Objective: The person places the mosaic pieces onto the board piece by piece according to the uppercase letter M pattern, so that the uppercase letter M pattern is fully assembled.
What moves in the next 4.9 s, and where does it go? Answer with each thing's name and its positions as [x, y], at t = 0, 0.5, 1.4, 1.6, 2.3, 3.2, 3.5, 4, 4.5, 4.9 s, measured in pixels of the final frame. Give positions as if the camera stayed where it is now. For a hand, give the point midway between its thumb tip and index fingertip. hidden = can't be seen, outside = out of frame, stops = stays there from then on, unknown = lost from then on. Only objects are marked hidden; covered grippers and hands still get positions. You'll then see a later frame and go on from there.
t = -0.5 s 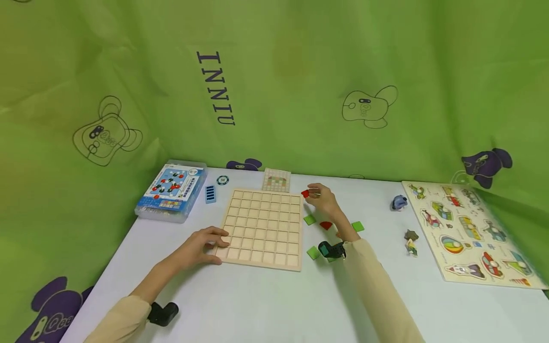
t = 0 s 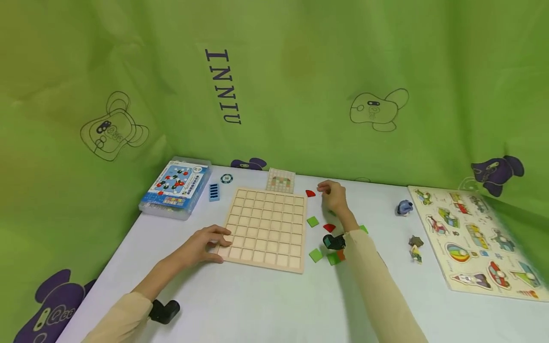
red quarter-circle tile: [311, 193] [315, 192] [303, 206] [282, 211] [245, 213] stops
green square tile: [364, 230] [364, 230] [364, 230] [364, 230] [364, 230] [364, 230] [361, 229] [360, 229] [326, 218] [283, 214]
right hand: [320, 191] [315, 192] [303, 204] [283, 208] [247, 211] [315, 217] [359, 228] [364, 229] [330, 221] [285, 215]

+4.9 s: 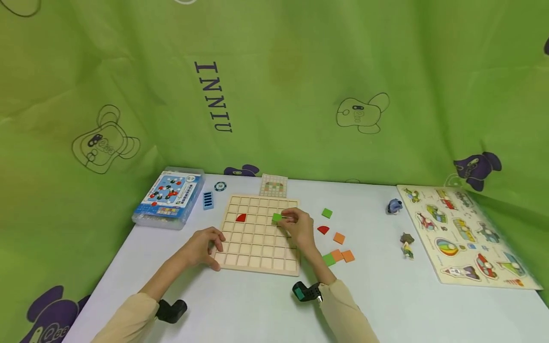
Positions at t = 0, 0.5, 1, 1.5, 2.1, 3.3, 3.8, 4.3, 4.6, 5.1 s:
green square tile: [278, 218] [253, 218] stops
orange square tile: [339, 238] [339, 238] [339, 238] [340, 237] [338, 231] [264, 219] stops
green square tile: [327, 213] [327, 213] [327, 213] [327, 213] [327, 213] [327, 213] [327, 213] [327, 212] [330, 209] [299, 217]
right hand: [280, 219] [255, 218] [274, 221] [343, 235] [344, 231] [266, 218] [281, 215] [331, 212] [335, 209] [303, 217]

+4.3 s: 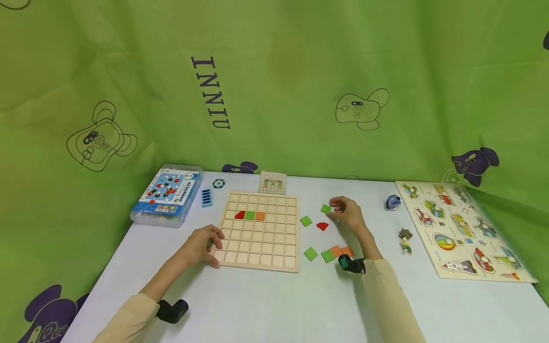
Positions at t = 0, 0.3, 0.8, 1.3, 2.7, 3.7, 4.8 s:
green square tile: [326, 209] [329, 206] [298, 214] [272, 217] stops
red quarter-circle tile: [323, 226] [323, 226] [323, 226] [323, 226] [323, 217] [280, 218] [280, 218]
right hand: [330, 209] [334, 206] [302, 214] [274, 216] [322, 219] [282, 218] [329, 232]

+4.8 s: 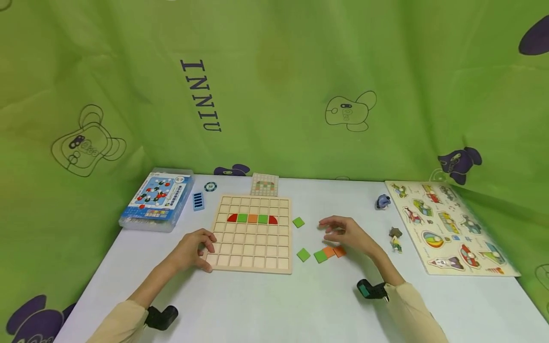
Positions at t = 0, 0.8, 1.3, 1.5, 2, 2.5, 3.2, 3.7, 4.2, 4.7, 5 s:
green square tile: [298, 222] [295, 218] [254, 224] [245, 225] [233, 226] stops
orange square tile: [340, 252] [340, 252] [340, 252] [340, 252] [340, 252] [340, 252] [338, 252] [314, 235] [241, 237] [228, 236] [227, 236]
right hand: [322, 233] [298, 220] [258, 225] [249, 226] [236, 226] [243, 229] [341, 251] [315, 237] [241, 237] [228, 237] [245, 239]

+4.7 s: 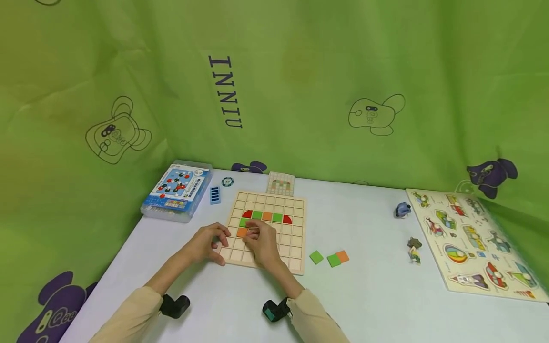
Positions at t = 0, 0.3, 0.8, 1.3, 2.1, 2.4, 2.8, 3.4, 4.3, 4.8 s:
green square tile: [317, 257] [317, 257] [317, 257] [315, 229] [317, 223] [304, 224] [281, 226] [272, 225] [266, 226] [266, 226]
green square tile: [334, 260] [334, 260] [334, 260] [334, 260] [334, 260] [334, 260] [334, 260] [334, 260] [334, 260] [333, 246]
right hand: [243, 233] [260, 237] [330, 260] [317, 239] [320, 223] [308, 226] [284, 227] [273, 224] [330, 250] [325, 248]

